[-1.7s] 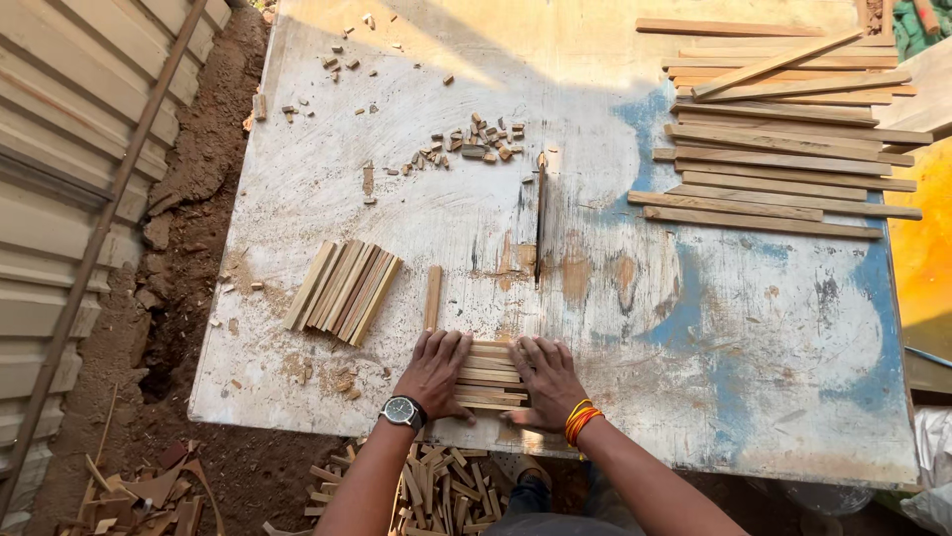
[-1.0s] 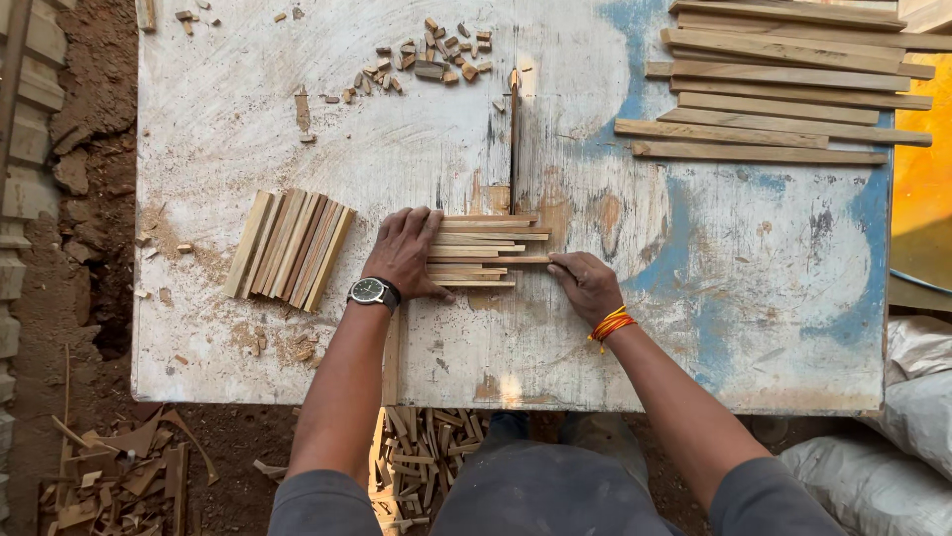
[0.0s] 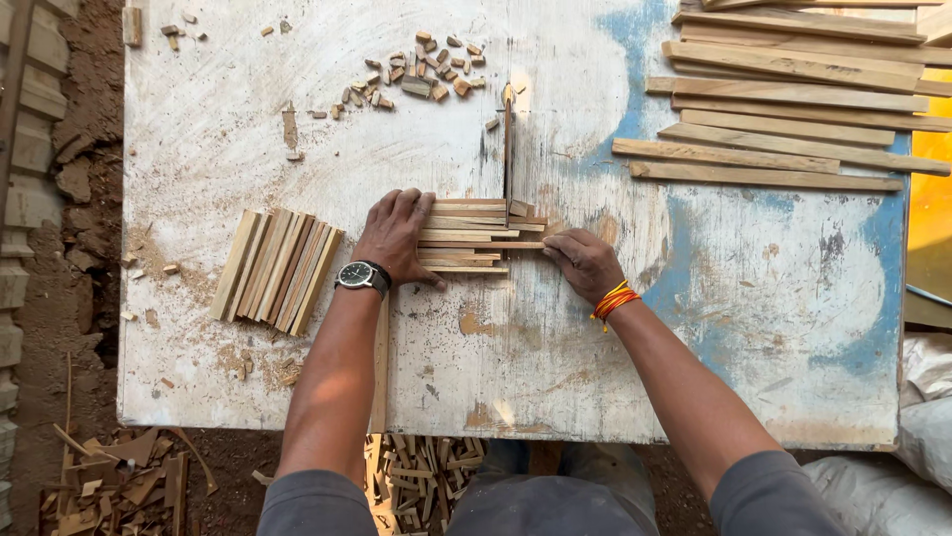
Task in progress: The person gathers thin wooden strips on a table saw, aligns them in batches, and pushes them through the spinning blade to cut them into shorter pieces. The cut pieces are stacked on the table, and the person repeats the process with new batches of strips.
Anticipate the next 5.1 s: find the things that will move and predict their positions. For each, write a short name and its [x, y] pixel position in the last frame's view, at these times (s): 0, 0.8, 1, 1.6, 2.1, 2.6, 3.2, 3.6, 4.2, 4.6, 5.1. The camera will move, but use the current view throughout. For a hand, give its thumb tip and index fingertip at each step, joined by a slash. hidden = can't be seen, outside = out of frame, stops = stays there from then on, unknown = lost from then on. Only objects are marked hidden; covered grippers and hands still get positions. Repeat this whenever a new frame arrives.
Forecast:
bundle of short wooden strips: [463, 235] [442, 209] [415, 193] [449, 204] [400, 172] [274, 306] [353, 497] [399, 512] [384, 470] [441, 476] [484, 490]
small wooden offcut stick: hidden [570, 186] [540, 173] [555, 197] [542, 185] [457, 426] hidden hidden hidden hidden hidden
left hand: [440, 296]/[431, 191] [428, 259]/[414, 166] [399, 245]/[383, 157] [437, 263]/[427, 165] [404, 228]/[364, 149] [324, 335]/[224, 324] [428, 493]/outside [461, 525]/outside [442, 481]/[318, 522] [505, 500]/[390, 508] [490, 516]/[436, 501]
right hand: [546, 249]/[546, 240] [585, 201]/[589, 194] [560, 181]/[563, 175] [571, 210]/[574, 201] [558, 193]/[561, 184] [475, 423]/[468, 396] [347, 444]/[331, 414] [360, 446]/[379, 433] [372, 414]/[407, 405] [419, 430]/[460, 413] [459, 439]/[493, 437]

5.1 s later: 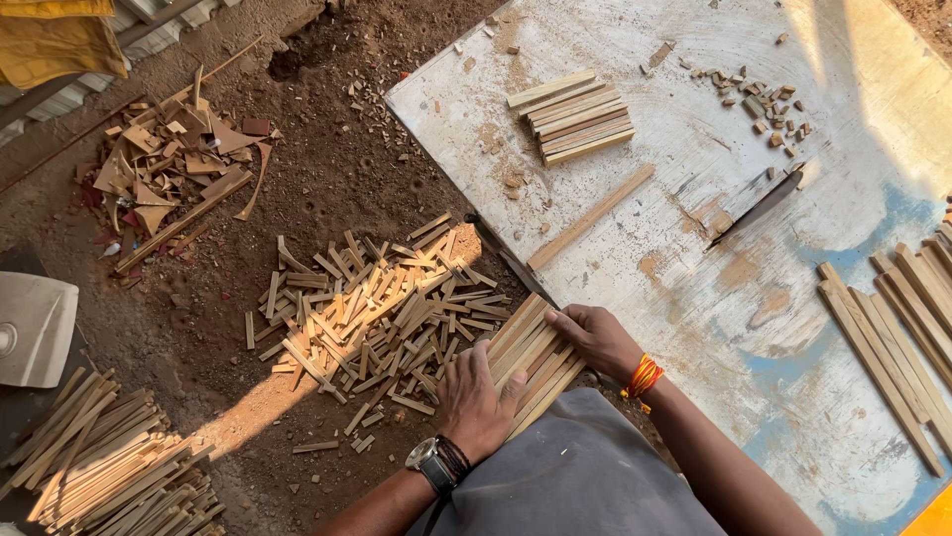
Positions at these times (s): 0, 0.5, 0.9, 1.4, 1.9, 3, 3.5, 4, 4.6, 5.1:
bundle of short wooden strips: [528, 362] [515, 366] [505, 363] [501, 370] [506, 343] [483, 301] [494, 315] [527, 196] [530, 124] hidden
batch of long wooden strips: [892, 354] [892, 354] [892, 354] [892, 354] [892, 354] [892, 354] [892, 354] [892, 354] [892, 354] [852, 349]
left hand: [529, 376]/[485, 339] [511, 361]/[488, 344] [484, 337]/[492, 341] [527, 140]/[487, 87] [515, 327]/[528, 317] [457, 299]/[467, 293] [495, 332]/[507, 305] [527, 216]/[530, 204] [440, 172]/[429, 166] [510, 339]/[504, 316]
right hand: [548, 315]/[556, 341] [529, 336]/[527, 329] [527, 337]/[533, 339] [531, 330]/[533, 331] [528, 296]/[528, 294] [507, 226]/[513, 253] [511, 248]/[520, 261] [611, 379]/[604, 367] [663, 469]/[661, 467] [824, 376]/[872, 364]

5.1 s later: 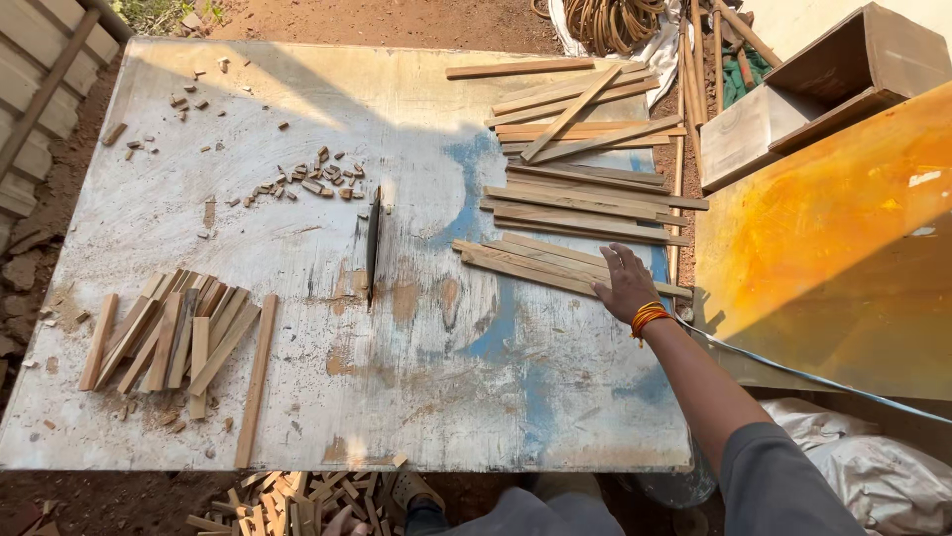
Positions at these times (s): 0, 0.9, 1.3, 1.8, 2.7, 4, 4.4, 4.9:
batch of long wooden strips: [558, 268] [578, 341] [589, 364] [584, 388] [559, 375] [560, 368] [606, 402] [625, 398]
left hand: [387, 487]/[373, 469] [572, 362]/[547, 373] [575, 383]/[574, 387] [567, 377]/[555, 377] [566, 390]/[523, 372] [573, 409]/[538, 378] [487, 440]/[443, 415] [520, 415]/[491, 372]
right hand: [589, 283]/[603, 245] [574, 350]/[574, 316] [579, 364]/[578, 338] [569, 388]/[567, 346] [549, 364]/[555, 343] [561, 401]/[550, 330] [627, 418]/[584, 366] [625, 420]/[604, 367]

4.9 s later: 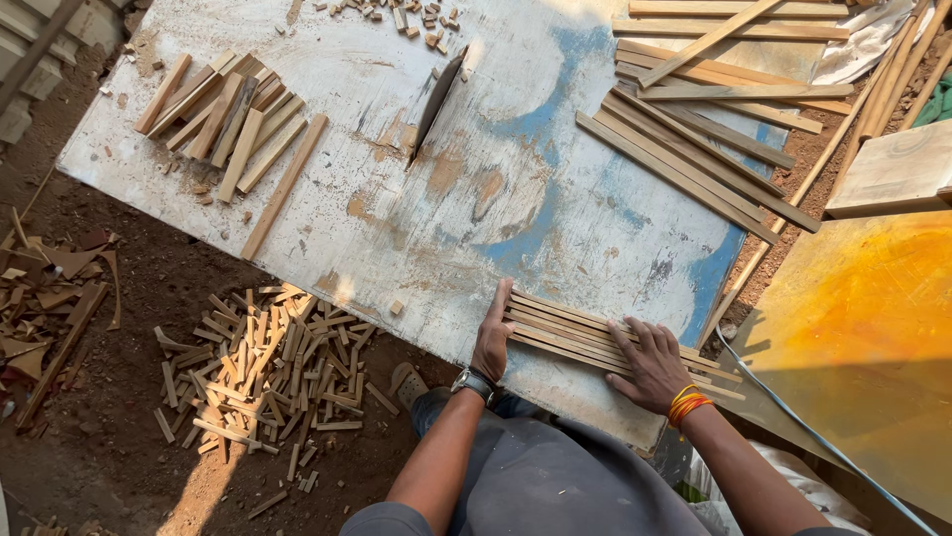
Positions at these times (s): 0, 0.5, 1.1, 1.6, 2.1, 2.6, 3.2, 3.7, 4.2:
batch of long wooden strips: [610, 344] [620, 350] [618, 350] [613, 348] [618, 352] [617, 349] [599, 332] [526, 238] [526, 229]
left hand: [509, 325]/[501, 277] [504, 318]/[501, 288] [526, 293]/[524, 284] [518, 289]/[518, 283] [499, 325]/[507, 312] [497, 317]/[498, 313] [375, 315]/[373, 302] [380, 421]/[371, 408] [398, 342]/[396, 319]
right hand: [607, 378]/[611, 322] [610, 376]/[606, 339] [605, 365]/[606, 332] [652, 357]/[672, 331] [598, 376]/[593, 341] [605, 379]/[619, 327] [584, 351]/[603, 302] [504, 255]/[524, 208] [503, 251]/[530, 200]

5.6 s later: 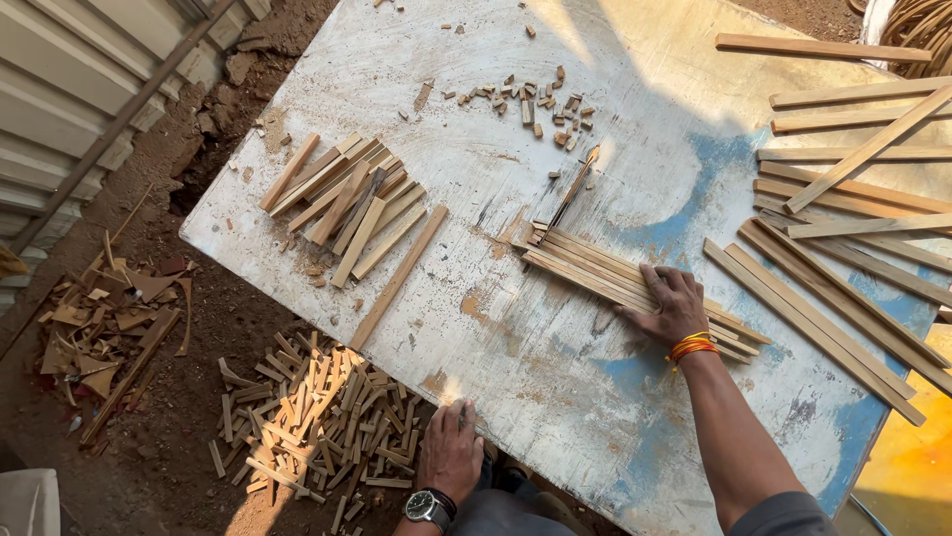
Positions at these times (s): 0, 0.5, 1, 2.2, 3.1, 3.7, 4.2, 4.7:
batch of long wooden strips: [637, 292] [644, 282] [628, 364] [540, 279] [553, 249] [592, 301] [476, 320] [492, 278]
bundle of cut wooden strips: hidden hidden hidden hidden [515, 218] [424, 158] [344, 189] [344, 189]
left hand: [480, 441]/[469, 400] [471, 436]/[466, 394] [464, 397]/[456, 360] [462, 270]/[484, 220] [483, 243]/[503, 190] [440, 203]/[397, 159] [446, 347]/[473, 284] [458, 294]/[485, 242]
right hand: [614, 313]/[642, 264] [610, 300]/[639, 250] [597, 376]/[626, 327] [589, 337]/[615, 286] [601, 308]/[631, 259] [594, 339]/[625, 293] [481, 353]/[501, 308] [540, 371]/[571, 341]

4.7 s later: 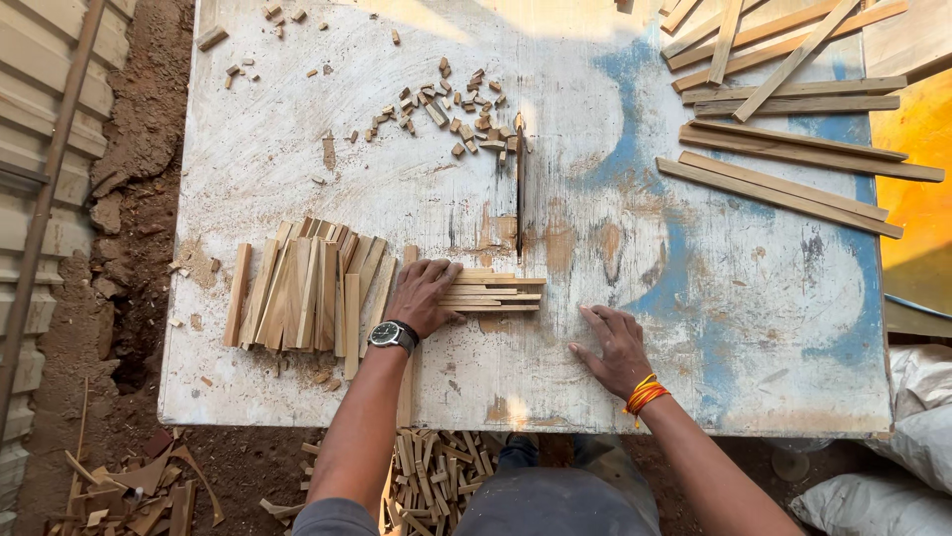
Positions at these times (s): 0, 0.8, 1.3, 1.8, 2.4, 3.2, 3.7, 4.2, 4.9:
batch of long wooden strips: [483, 292] [480, 236] [472, 211] [429, 420] outside outside [322, 298] [332, 293] [332, 293]
left hand: [461, 324]/[459, 263] [459, 280]/[455, 218] [463, 250]/[450, 194] [463, 418]/[400, 382] outside outside [357, 303]/[328, 273] [418, 358]/[389, 337] unknown
right hand: [574, 349]/[586, 307] [639, 411]/[655, 368] [641, 408]/[657, 366] [563, 395]/[557, 357] [391, 475]/[399, 463] [391, 532]/[393, 508] [614, 424]/[620, 373] [744, 313]/[760, 278] [660, 9]/outside

